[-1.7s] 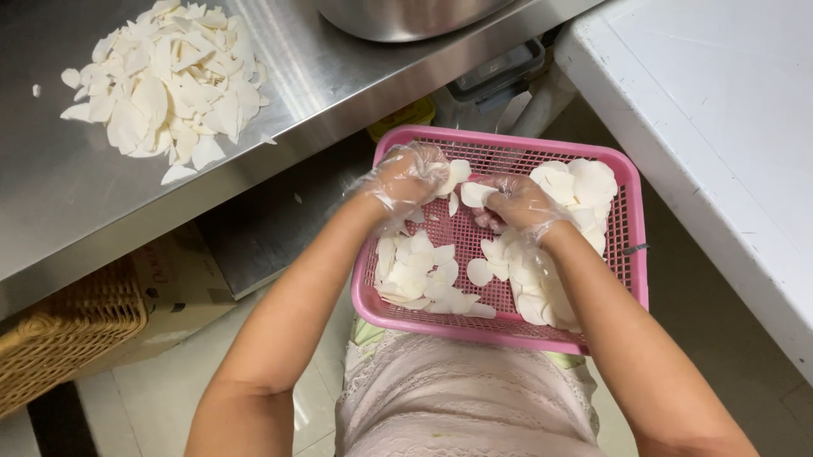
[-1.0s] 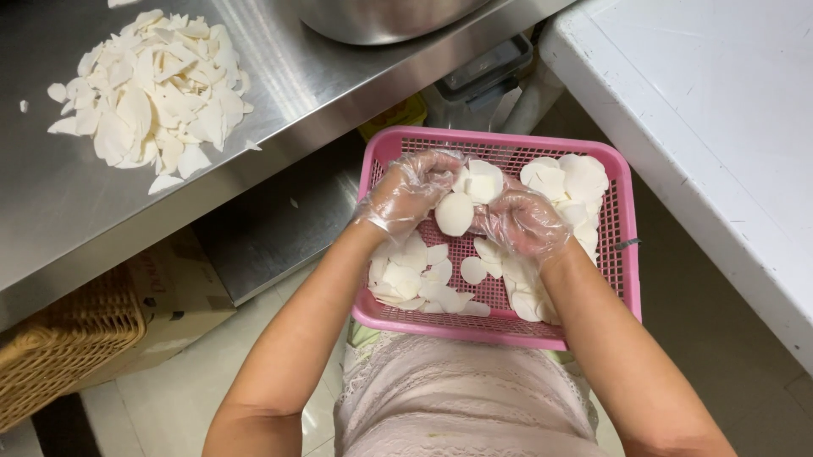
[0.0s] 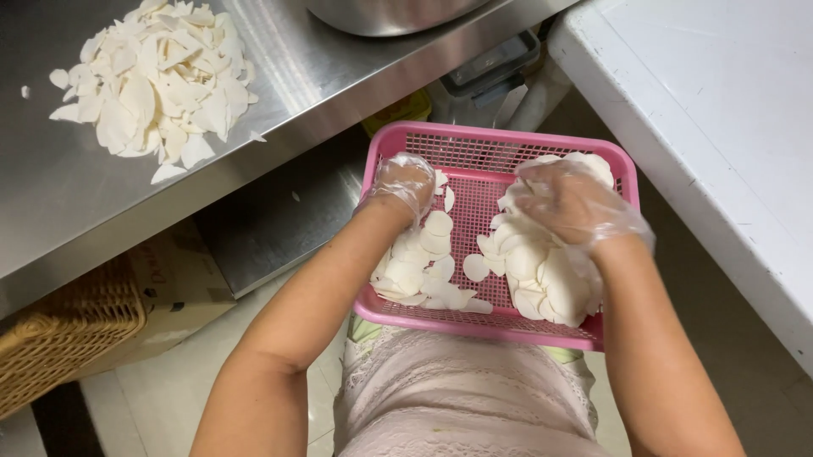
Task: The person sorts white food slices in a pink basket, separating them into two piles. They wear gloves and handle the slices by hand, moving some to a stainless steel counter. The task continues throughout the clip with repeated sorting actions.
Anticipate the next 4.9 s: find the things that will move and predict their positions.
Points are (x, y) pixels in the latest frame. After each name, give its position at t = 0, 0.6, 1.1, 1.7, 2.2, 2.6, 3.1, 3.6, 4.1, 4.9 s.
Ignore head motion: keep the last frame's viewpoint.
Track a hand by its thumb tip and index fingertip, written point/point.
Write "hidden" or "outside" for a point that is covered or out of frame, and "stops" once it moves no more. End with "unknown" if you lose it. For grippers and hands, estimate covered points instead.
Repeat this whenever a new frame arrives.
handful of white slices: hidden hidden hidden hidden hidden (427, 203) (435, 269) hidden hidden hidden
left hand: (419, 183)/(418, 186) (420, 192)/(415, 188) (414, 196)/(410, 193) (415, 200)/(413, 199) (420, 209)/(416, 207) (433, 183)/(436, 178) (454, 253)/(457, 252) (516, 292)/(521, 287) (445, 208)/(447, 202) (413, 171)/(444, 175)
right hand: (517, 208)/(513, 177) (448, 201)/(429, 169) (449, 202)/(447, 187) (453, 213)/(447, 200) (458, 208)/(452, 200) (455, 220)/(453, 200) (458, 221)/(457, 206) (465, 219)/(459, 208) (464, 219)/(464, 206) (433, 174)/(431, 169)

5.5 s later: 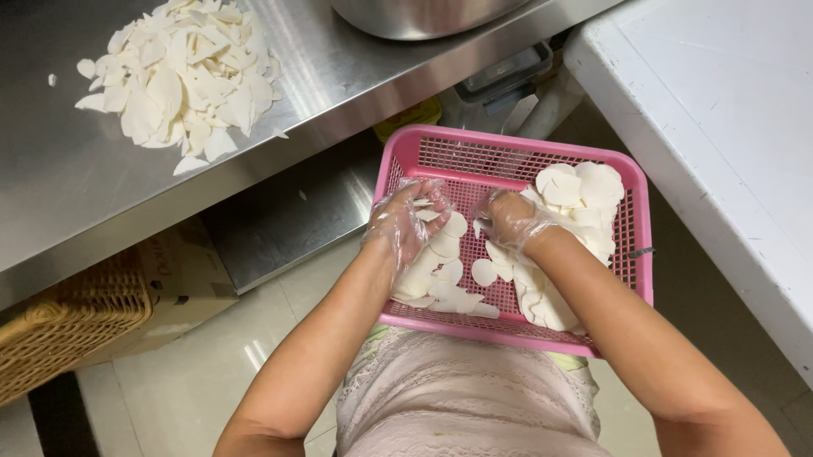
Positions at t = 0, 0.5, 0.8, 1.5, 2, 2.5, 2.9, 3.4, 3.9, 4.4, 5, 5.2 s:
small stack of round white slices: hidden hidden hidden hidden hidden (468, 209) (493, 199) (499, 200) (497, 194) (521, 193) (478, 220) (477, 219)
left hand: (417, 180)/(433, 185) (417, 184)/(434, 189) (417, 186)/(435, 190) (415, 174)/(439, 180) (145, 12)/(131, 10) (428, 216)/(426, 221) (462, 196)/(450, 199) (479, 186)/(482, 178) (467, 193)/(473, 172) (433, 211)/(431, 206) (429, 221)/(425, 223) (419, 217)/(415, 222)
right hand: (483, 232)/(484, 219) (483, 233)/(479, 221) (483, 231)/(469, 223) (464, 185)/(442, 159) (440, 246)/(436, 222) (481, 201)/(471, 189) (511, 189)/(501, 186) (508, 186)/(506, 185) (499, 193)/(506, 186) (531, 182)/(534, 171) (481, 218)/(481, 202) (481, 217)/(481, 202)

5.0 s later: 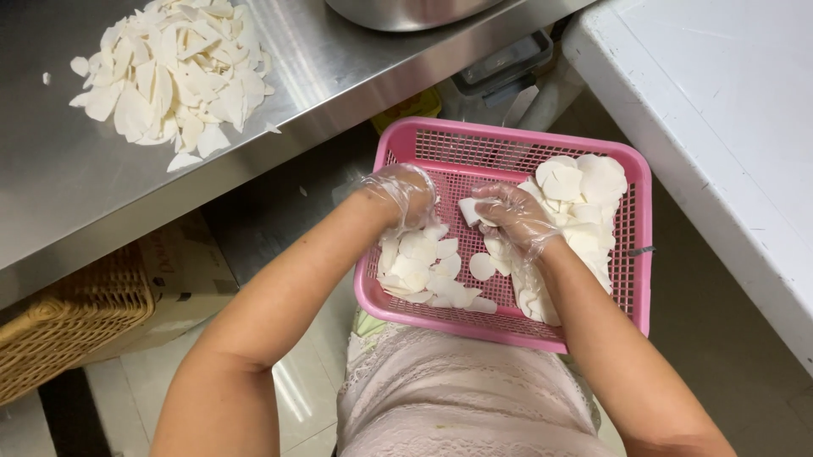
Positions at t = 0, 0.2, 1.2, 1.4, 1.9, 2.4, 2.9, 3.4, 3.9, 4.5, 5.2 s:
small stack of round white slices: (474, 211) (474, 210) (498, 210) (503, 210) (572, 207) stops
small stack of round white slices: hidden hidden hidden hidden hidden hidden hidden (455, 213) (442, 196) (444, 197) (451, 196)
left hand: (423, 212)/(420, 214) (414, 208)/(410, 214) (481, 210)/(495, 201) (490, 189)/(508, 182) (400, 250)/(391, 223) (405, 235)/(407, 233) (421, 235)/(419, 235) (442, 208)/(444, 208) (426, 190)/(436, 175) (430, 198)/(438, 179) (431, 194)/(445, 182)
right hand: (476, 209)/(476, 193) (477, 207)/(476, 192) (522, 162)/(474, 180) (523, 168)/(496, 174) (595, 202)/(591, 185) (451, 255)/(444, 230) (448, 231)/(446, 222) (474, 203)/(467, 204) (480, 195)/(474, 188) (482, 193)/(481, 184) (473, 189)/(476, 182)

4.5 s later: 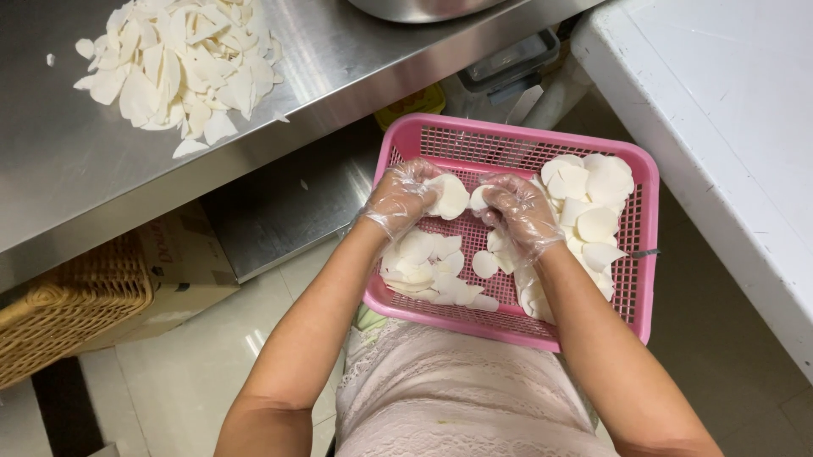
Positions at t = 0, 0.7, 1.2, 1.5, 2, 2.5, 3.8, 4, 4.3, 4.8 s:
small stack of round white slices: (448, 196) (455, 195) (456, 194) (459, 191) (459, 192) (453, 210) (582, 193) (583, 205) (599, 223) (599, 223)
left hand: (434, 196)/(443, 177) (436, 192)/(450, 180) (462, 215)/(463, 190) (463, 213)/(463, 195) (432, 173)/(432, 164) (449, 181)/(448, 178) outside/(131, 30) (81, 80)/(138, 43) (410, 235)/(413, 240) (420, 246)/(421, 247)
right hand: (486, 192)/(486, 184) (478, 188)/(480, 181) (474, 187)/(479, 181) (475, 186)/(479, 180) (480, 182)/(479, 179) (470, 187)/(465, 179) (593, 179)/(581, 166) (594, 195)/(595, 177) (452, 253)/(444, 234) (445, 264)/(442, 241)

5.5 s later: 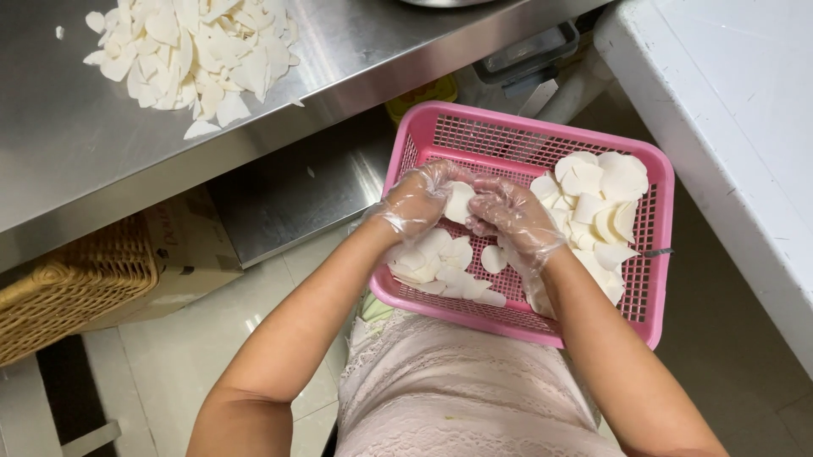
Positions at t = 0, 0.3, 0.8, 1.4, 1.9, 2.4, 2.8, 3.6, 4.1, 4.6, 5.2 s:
thin stack of white slices: (459, 201) (467, 189) (475, 179) (473, 182) (473, 184) (472, 181) (482, 190) hidden hidden hidden hidden
handful of white slices: hidden hidden hidden hidden hidden hidden hidden hidden hidden (439, 265) (474, 194)
left hand: (456, 193)/(475, 184) (456, 198)/(460, 170) (477, 203)/(469, 170) (469, 200)/(469, 176) (465, 203)/(467, 180) (457, 184)/(466, 174) (466, 191)/(472, 176) (415, 234)/(415, 236) (427, 284)/(424, 264) (433, 264)/(434, 259) (467, 193)/(476, 169)
right hand: (474, 202)/(471, 184) (484, 189)/(486, 173) (484, 191)/(490, 168) (474, 201)/(489, 169) (470, 199)/(487, 166) (475, 200)/(483, 170) (482, 195)/(483, 173) (490, 249)/(485, 229) (458, 298)/(454, 265) (457, 280)/(456, 276) (504, 199)/(500, 191)

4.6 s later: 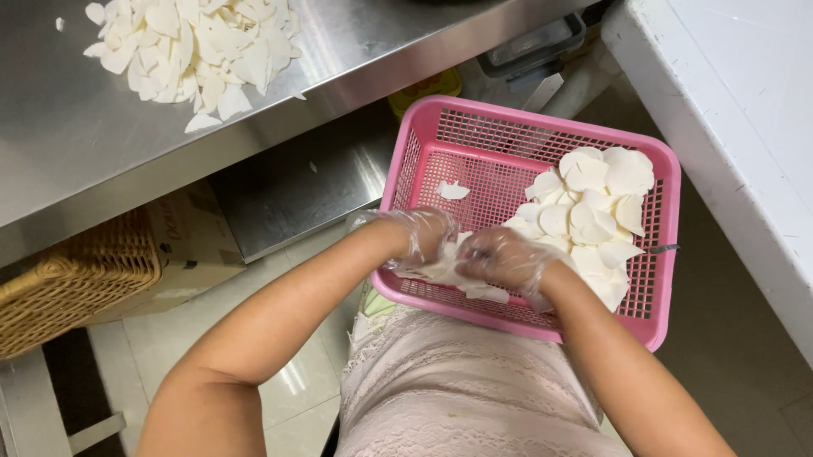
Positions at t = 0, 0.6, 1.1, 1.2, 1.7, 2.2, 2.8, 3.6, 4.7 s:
handful of white slices: (442, 260) (479, 189) (473, 200) (471, 211) (464, 191) (461, 189) (446, 186) (487, 168) (528, 201)
small white slice piece: hidden hidden (512, 187) (510, 193) (515, 191) (532, 186) outside hidden hidden
left hand: (436, 259)/(437, 254) (471, 188)/(480, 164) (493, 184)/(482, 166) (490, 187)/(481, 173) (466, 176)/(463, 169) (450, 171)/(456, 167) (445, 151)/(458, 163) (482, 147)/(488, 128) (498, 195)/(499, 174)
right hand: (460, 276)/(459, 271) (509, 194)/(505, 186) (494, 188)/(501, 184) (489, 187)/(495, 182) (483, 198)/(498, 179) (506, 184)/(521, 169) outside (536, 158)/(498, 155) (550, 172)/(509, 149)

